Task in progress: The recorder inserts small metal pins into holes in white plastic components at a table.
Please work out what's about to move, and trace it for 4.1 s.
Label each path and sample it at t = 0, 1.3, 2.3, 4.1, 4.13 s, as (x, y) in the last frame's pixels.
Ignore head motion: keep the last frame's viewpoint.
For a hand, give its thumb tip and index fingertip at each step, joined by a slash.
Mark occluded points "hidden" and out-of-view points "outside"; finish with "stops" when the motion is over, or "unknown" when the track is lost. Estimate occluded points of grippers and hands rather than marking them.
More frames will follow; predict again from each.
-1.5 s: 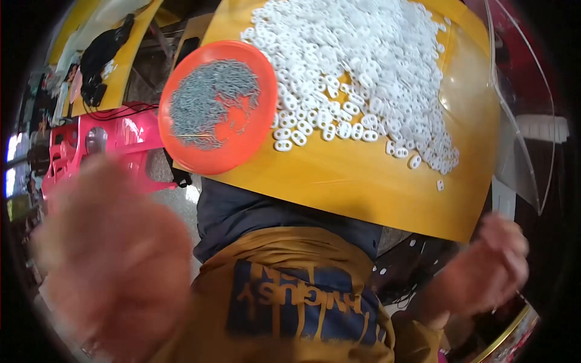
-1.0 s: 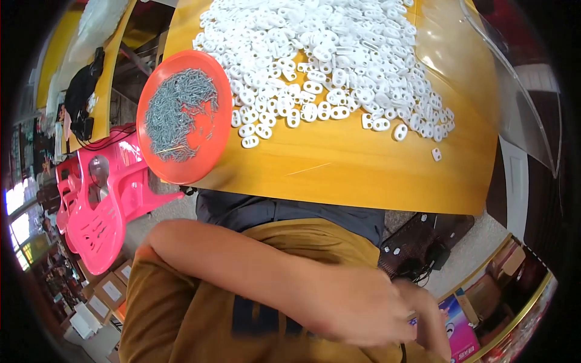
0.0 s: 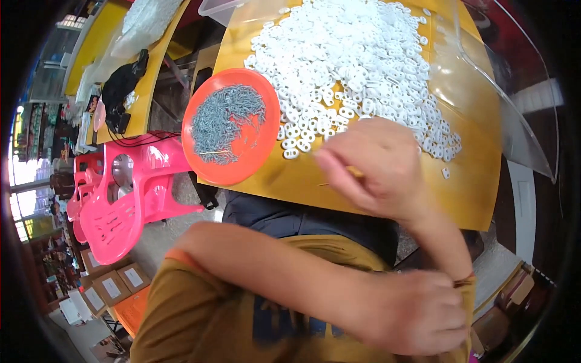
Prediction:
left hand: (437, 346)/(452, 332) (354, 135)/(361, 120) (354, 127)/(356, 121) (334, 231)/(339, 222) (324, 229)/(328, 219)
right hand: (331, 152)/(335, 157) (416, 122)/(414, 110) (418, 123)/(417, 112) (411, 119)/(407, 106) (392, 122)/(387, 108)

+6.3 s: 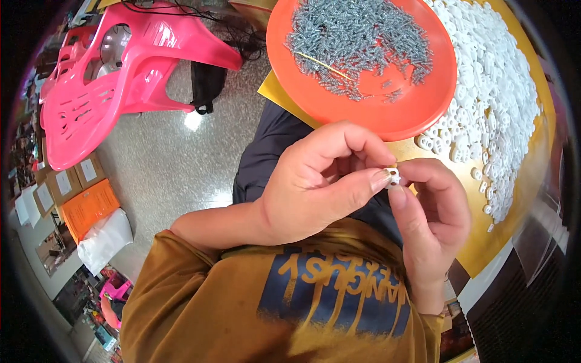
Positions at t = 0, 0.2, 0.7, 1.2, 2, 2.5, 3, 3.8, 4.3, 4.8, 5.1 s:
small white plastic insert: (391, 177) (394, 178) (394, 180) (383, 185) (379, 182) (378, 180) (379, 182) (397, 148) (414, 165) (430, 182) (438, 191)
small metal spring: hidden hidden hidden hidden hidden hidden hidden (419, 144) (426, 179) (435, 187) (445, 190)
left hand: (378, 181)/(385, 160) (377, 185)/(385, 163) (385, 188)/(391, 168) (374, 190)/(382, 172) (373, 189)/(380, 175) (371, 187)/(380, 173) (372, 188)/(378, 175) (376, 158)/(397, 136) (408, 188)/(416, 172) (415, 191)/(425, 178) (428, 200)/(442, 172)
right hand: (396, 193)/(404, 170) (394, 193)/(402, 173) (401, 190)/(409, 179) (429, 113)/(426, 103) (414, 93)/(419, 90) (415, 81)/(411, 74) (405, 82)/(408, 79) (429, 148)/(453, 124) (434, 186)/(457, 167) (435, 198)/(437, 182) (455, 189)/(454, 184)

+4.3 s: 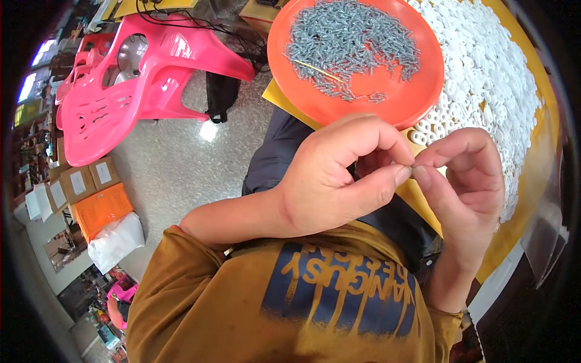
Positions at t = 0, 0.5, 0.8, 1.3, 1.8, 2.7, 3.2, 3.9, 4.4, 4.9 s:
small white plastic insert: (399, 152) (416, 167) (425, 176) (422, 175) (422, 178) (418, 181) (417, 187) (411, 188) (408, 188) (415, 187)
small metal spring: (413, 166) (424, 174) (435, 177) (430, 176) hidden hidden (429, 191) (421, 192) (417, 191) (425, 190)
white oval two-hole plastic shell: (452, 149) (452, 149) (452, 149) (452, 149) (452, 149) (452, 149) (452, 149) (452, 149) (454, 143) (465, 142)
left hand: (396, 176)/(403, 159) (404, 178)/(412, 165) (415, 185)/(428, 158) (415, 182)/(422, 157) (409, 184)/(419, 168) (404, 189)/(415, 169) (404, 190)/(413, 172) (402, 191)/(408, 177) (399, 188)/(404, 175) (407, 184)/(413, 167)
right hand: (422, 172)/(443, 152) (425, 185)/(426, 169) (445, 176)/(444, 171) (435, 176)/(436, 173) (430, 182)/(432, 183) (424, 186)/(424, 190) (431, 193)/(432, 183) (424, 195)/(423, 190) (458, 154)/(463, 140) (470, 150)/(472, 141)

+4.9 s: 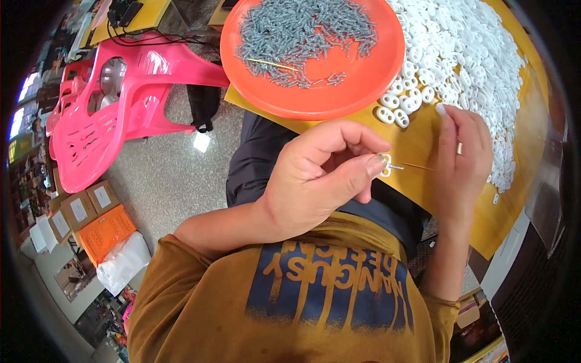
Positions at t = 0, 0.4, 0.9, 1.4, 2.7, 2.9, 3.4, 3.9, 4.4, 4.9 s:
small white plastic insert: (385, 165) (421, 163) (415, 166) (410, 165) (410, 174) (413, 173) (413, 171) (413, 178) (410, 183) (412, 188)
small metal spring: (397, 167) (434, 164) (426, 167) (422, 163) (418, 172) hidden hidden hidden hidden hidden
white oval two-hole plastic shell: (441, 110) (458, 150) (436, 165) (436, 164) (429, 173) (425, 173) (425, 169) (425, 177) (422, 181) (425, 183)
left hand: (375, 163)/(380, 144) (410, 157)/(423, 136) (406, 158)/(417, 141) (399, 157)/(412, 140) (397, 175)/(410, 153) (402, 178)/(412, 155) (402, 174)/(415, 150) (405, 181)/(416, 155) (398, 186)/(409, 152) (402, 201)/(424, 158)
right hand: (450, 118)/(450, 108) (472, 153)/(458, 131) (455, 171)/(435, 141) (451, 163)/(436, 147) (434, 169)/(433, 152) (432, 170)/(435, 150) (435, 178)/(435, 149) (411, 199)/(428, 156) (407, 199)/(428, 166) (425, 201)/(432, 166)

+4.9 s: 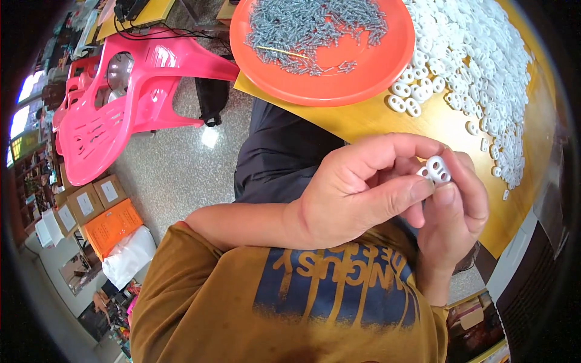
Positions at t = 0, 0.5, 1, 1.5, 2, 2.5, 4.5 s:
small white plastic insert: (425, 175) (431, 183) (434, 194) (435, 197) (434, 197) (439, 197) hidden
white oval two-hole plastic shell: (438, 170) (440, 173) (442, 184) (441, 190) (440, 191) (442, 193) (505, 161)
left hand: (415, 188)/(437, 145) (412, 195)/(436, 147) (409, 204)/(438, 162) (412, 207)/(436, 166) (415, 210)/(429, 182) (415, 205)/(432, 178) (463, 4)/(449, 2)
right hand: (438, 190)/(445, 153) (444, 199)/(450, 162) (440, 212)/(452, 166) (444, 214)/(447, 168) (449, 218)/(445, 172) (452, 219)/(446, 171) (523, 152)/(521, 138)

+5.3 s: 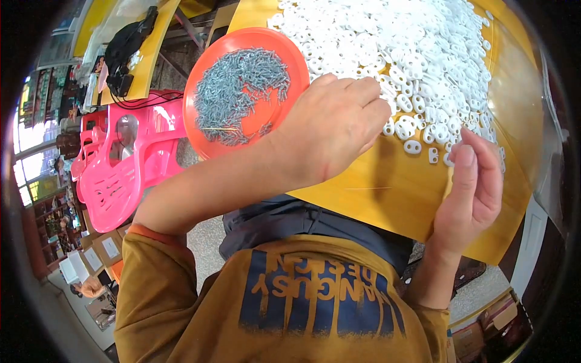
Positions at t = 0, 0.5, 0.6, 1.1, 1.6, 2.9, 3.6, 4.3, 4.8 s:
small white plastic insert: hidden hidden (372, 115) (337, 178) (333, 253) (317, 226) (274, 197) (283, 195) (286, 193)
small metal spring: hidden hidden hidden hidden hidden hidden (284, 179) (300, 194) (301, 195)
left hand: (367, 130)/(374, 119) (367, 124)/(366, 118) (366, 122)/(369, 113) (324, 182)/(342, 167) (325, 254)/(334, 248) (313, 227)/(320, 218) (268, 206)/(274, 188) (273, 197)/(276, 183) (277, 195)/(279, 180)
right hand: (464, 150)/(465, 133) (453, 145)/(453, 132) unknown

